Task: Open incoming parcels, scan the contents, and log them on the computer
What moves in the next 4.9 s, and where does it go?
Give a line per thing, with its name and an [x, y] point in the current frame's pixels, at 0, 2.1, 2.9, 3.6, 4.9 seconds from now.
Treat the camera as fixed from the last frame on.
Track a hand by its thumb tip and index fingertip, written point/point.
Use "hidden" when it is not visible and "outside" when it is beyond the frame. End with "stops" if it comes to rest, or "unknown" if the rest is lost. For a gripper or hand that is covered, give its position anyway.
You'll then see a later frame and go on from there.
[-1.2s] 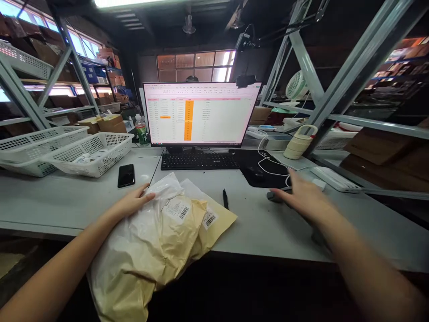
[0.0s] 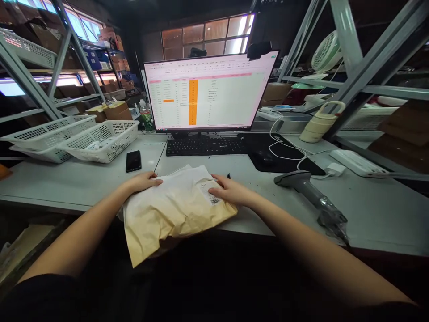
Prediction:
left hand: [161, 181]/[157, 181] [166, 145]/[166, 147] [184, 152]/[184, 151] stops
right hand: [210, 190]/[206, 178] [256, 154]/[258, 150] [257, 155]/[259, 151] [257, 155]/[259, 151] [261, 155]/[262, 152]

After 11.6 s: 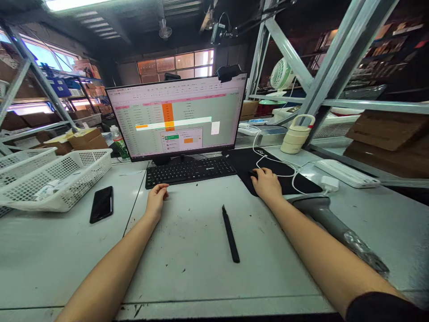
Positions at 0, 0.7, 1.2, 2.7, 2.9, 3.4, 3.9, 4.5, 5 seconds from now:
left hand: [168, 188]/[168, 186] [168, 187]/[168, 186] [168, 188]/[168, 186] [168, 187]/[168, 186] [168, 187]/[168, 186] [167, 188]/[169, 186] [184, 202]/[182, 192] [170, 187]/[161, 178] [170, 186]/[162, 174]

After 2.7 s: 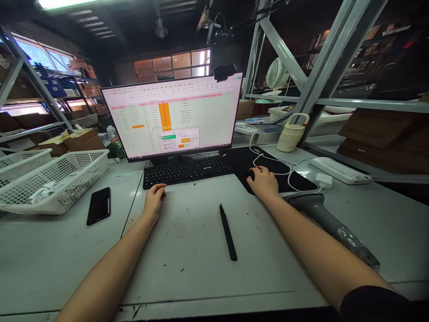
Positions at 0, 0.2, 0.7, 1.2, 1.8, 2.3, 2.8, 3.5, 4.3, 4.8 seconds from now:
left hand: [165, 188]/[165, 186] [165, 187]/[165, 186] [164, 188]/[166, 186] [181, 202]/[179, 191] [167, 187]/[158, 178] [168, 186]/[159, 174] [168, 186]/[159, 175] [167, 187]/[159, 176] [175, 187]/[163, 176] [173, 185]/[161, 171]

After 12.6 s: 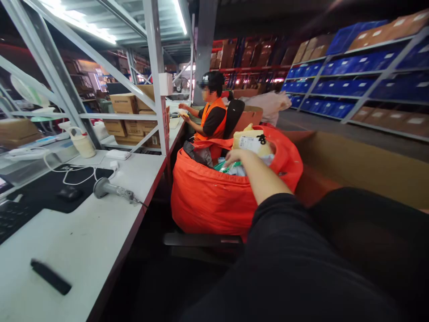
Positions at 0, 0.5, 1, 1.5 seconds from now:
grey plastic parcel with shipping label: hidden [239, 165] [51, 97] outside

